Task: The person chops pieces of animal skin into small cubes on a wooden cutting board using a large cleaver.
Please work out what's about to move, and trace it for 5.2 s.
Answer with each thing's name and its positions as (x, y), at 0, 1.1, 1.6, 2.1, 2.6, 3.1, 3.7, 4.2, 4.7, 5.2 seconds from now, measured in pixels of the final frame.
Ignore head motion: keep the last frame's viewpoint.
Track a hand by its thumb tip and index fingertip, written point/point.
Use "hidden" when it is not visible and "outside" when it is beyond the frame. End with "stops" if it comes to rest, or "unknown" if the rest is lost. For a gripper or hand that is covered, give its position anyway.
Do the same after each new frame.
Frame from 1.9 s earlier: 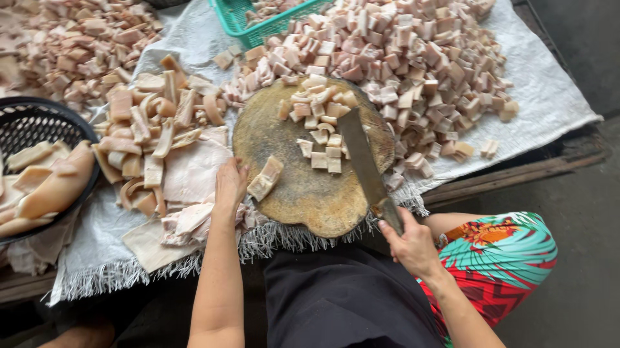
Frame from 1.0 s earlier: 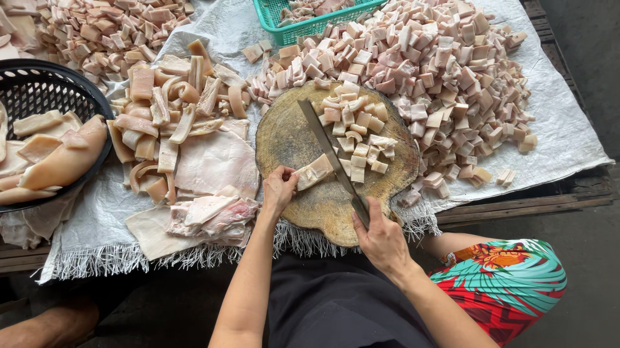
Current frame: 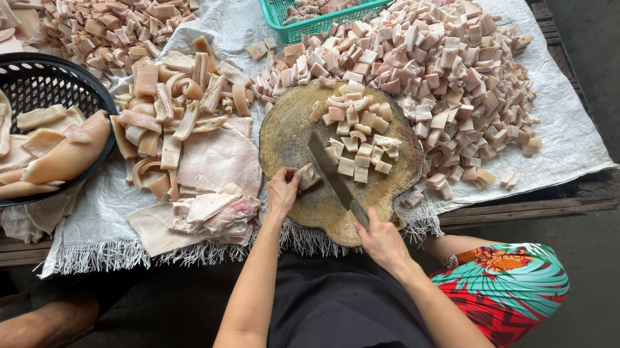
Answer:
large steel cleaver: (334, 178) (380, 161) (411, 161) (406, 142) (317, 150) (288, 126) (290, 133) (348, 152) (353, 155) (354, 156)
whitish skin strip with tan rind: hidden hidden hidden hidden hidden hidden hidden (271, 170) (268, 179) (289, 177)
long tan and white skin strip: hidden hidden hidden hidden hidden hidden hidden (284, 160) (304, 160) (304, 160)
flat tan skin strip with pale underside: hidden hidden hidden hidden hidden hidden (231, 109) (296, 138) (288, 143) (288, 143)
small bunch of skin cubes: (356, 127) (356, 127) (366, 129) (358, 114) (353, 119) stops
left hand: (298, 174)/(298, 170) (322, 180)/(305, 161) (379, 192)/(346, 150) (368, 146)/(377, 114) (243, 116)/(224, 92) (234, 102)/(234, 79) (220, 117)/(226, 106) (289, 160)/(271, 124) (261, 174)/(257, 157) (278, 189)/(283, 183)
right hand: (358, 223)/(367, 212) (388, 217)/(395, 209) (407, 214)/(420, 205) (405, 198)/(418, 187) (338, 197)/(344, 185) (308, 168)/(318, 158) (316, 176)/(322, 168) (367, 199)/(378, 185) (369, 201)/(382, 188) (369, 202)/(381, 190)

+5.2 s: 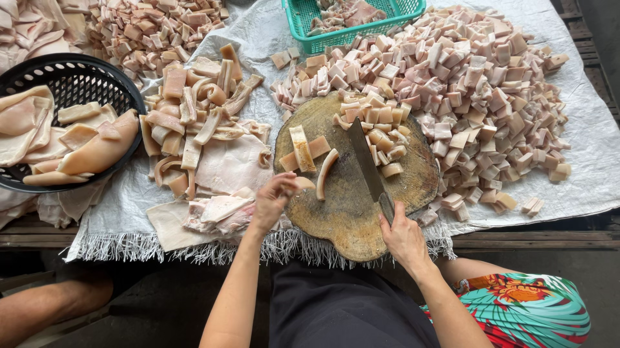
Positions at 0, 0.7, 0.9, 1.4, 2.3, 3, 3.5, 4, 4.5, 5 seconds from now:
large steel cleaver: (369, 167) (372, 183) (391, 179) (391, 185) (370, 179) (377, 171) (339, 182) (381, 178) stops
skin strip with brown stain: (301, 149) (301, 149) (301, 149) (301, 149) (301, 149) (298, 138) (271, 136) (339, 163) stops
whitish skin strip with tan rind: (303, 184) (311, 203) (311, 199) (343, 191) (327, 196) stops
long tan and white skin strip: (325, 173) (325, 173) (325, 173) (325, 173) (325, 173) (325, 173) (325, 173) (305, 176) (312, 161) (320, 175)
left hand: (292, 194)/(297, 189) (306, 211)/(305, 190) (316, 212)/(306, 200) (337, 196)/(328, 179) (264, 119)/(260, 110) (309, 152)/(289, 125) (272, 141)/(270, 135) (306, 161)/(290, 149) (315, 169)/(300, 157) (312, 177)/(319, 169)
right hand: (381, 215)/(395, 203) (399, 231)/(409, 216) (410, 221)/(422, 208) (403, 234)/(418, 219) (384, 224)/(396, 206) (387, 222)/(398, 208) (361, 231)/(367, 222) (390, 228)/(405, 214) stops

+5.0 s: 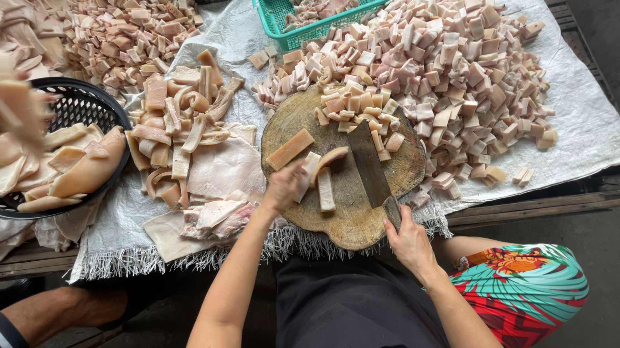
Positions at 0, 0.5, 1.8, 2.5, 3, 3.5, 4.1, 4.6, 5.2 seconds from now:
large steel cleaver: (371, 170) (369, 172) (332, 179) (384, 190) (385, 210) (364, 249) (358, 235) (354, 237) (352, 237)
skin strip with brown stain: (328, 160) (328, 160) (286, 156) (347, 210) (346, 205) (351, 201) (356, 197) stops
long tan and white skin strip: (306, 176) (292, 190) stops
flat tan skin strip with pale underside: (290, 150) (287, 142) hidden (279, 162) stops
left hand: (301, 178)/(308, 169) (285, 159)/(287, 151) (280, 152)/(277, 141) (330, 213)/(322, 207) (332, 215)/(326, 210) (320, 223)/(328, 213) (335, 224)/(332, 219) (319, 223)/(332, 219) (319, 223)/(330, 219)
right hand: (386, 220)/(398, 207) (384, 221)/(398, 207) (350, 225)/(355, 211) (399, 246)/(408, 226) (412, 265)/(418, 234) (405, 306)/(401, 277) (393, 292)/(390, 263) (382, 291)/(383, 264) (377, 292)/(378, 264)

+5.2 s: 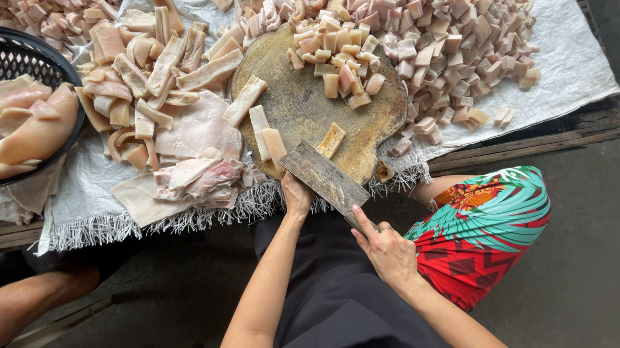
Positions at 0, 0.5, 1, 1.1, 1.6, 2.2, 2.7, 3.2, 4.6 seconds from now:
large steel cleaver: (327, 181) (334, 178) (334, 172) (335, 171) (333, 153) (331, 134) (356, 141) (340, 168) (357, 152)
skin strip with brown stain: (329, 141) (333, 139) (334, 136) (335, 134) (338, 127) (320, 158) (320, 151) (304, 160) (323, 156)
left hand: (295, 171)/(307, 168) (313, 170)/(310, 164) (314, 169)/(310, 160) (315, 168)/(311, 161) (316, 166)/(312, 158) (318, 165)/(312, 156) (307, 159)/(303, 154) (313, 157)/(310, 155) (315, 160)/(307, 146)
right hand: (354, 233)/(354, 205) (361, 231)/(361, 204) (360, 222)/(360, 196) (360, 218)/(360, 193) (358, 199)/(357, 174) (357, 180)/(356, 154) (384, 191)/(390, 165) (365, 219)/(370, 191) (386, 193)/(380, 181)

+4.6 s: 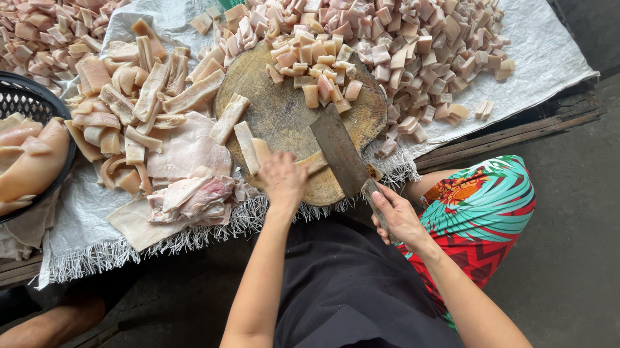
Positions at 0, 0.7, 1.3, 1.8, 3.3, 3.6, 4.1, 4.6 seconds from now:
large steel cleaver: (343, 158) (334, 179) (325, 154) (354, 147) (418, 123) (420, 122) (419, 122) (430, 130)
skin strip with brown stain: (311, 164) (278, 180) (281, 173) (283, 167) stops
left hand: (304, 169)/(294, 157) (304, 156)/(305, 161) (292, 150)/(295, 144) (318, 122)/(327, 124) (373, 153)/(380, 147) (339, 142)/(346, 135) (347, 155)/(347, 156) (355, 163)/(376, 145)
right hand: (375, 194)/(369, 182) (361, 227)/(367, 199) (354, 190)/(355, 170) (400, 180)/(390, 198) (436, 177)/(434, 162) (437, 179)/(433, 164) (439, 179)/(433, 164) (448, 185)/(442, 170)

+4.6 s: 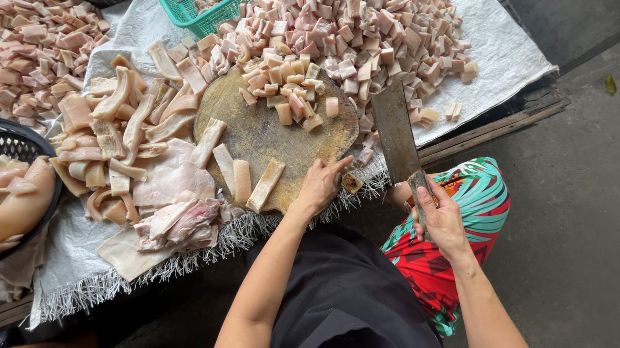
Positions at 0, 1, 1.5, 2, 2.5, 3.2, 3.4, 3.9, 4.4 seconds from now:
large steel cleaver: (398, 138) (371, 148) (345, 157) (318, 154) (304, 143) (298, 125) (298, 159) (287, 135) (291, 143)
skin strip with brown stain: (265, 185) (265, 185) (278, 173) (278, 180) (280, 151) (282, 153) (283, 154) (281, 152) (277, 156)
left hand: (333, 176)/(351, 156) (352, 178)/(331, 168) (277, 172)/(276, 170) (277, 195)/(263, 191) (265, 161)/(261, 160) (271, 157)/(265, 157) (273, 157)/(267, 157) (273, 155)/(272, 156) (268, 154)/(272, 150)
right hand: (419, 190)/(415, 176) (398, 197)/(395, 182) (376, 205)/(376, 186) (345, 188)/(351, 172) (337, 192)/(344, 172) (332, 184)/(338, 170) (326, 195)/(334, 182) (324, 191)/(330, 174) (324, 191)/(330, 178)

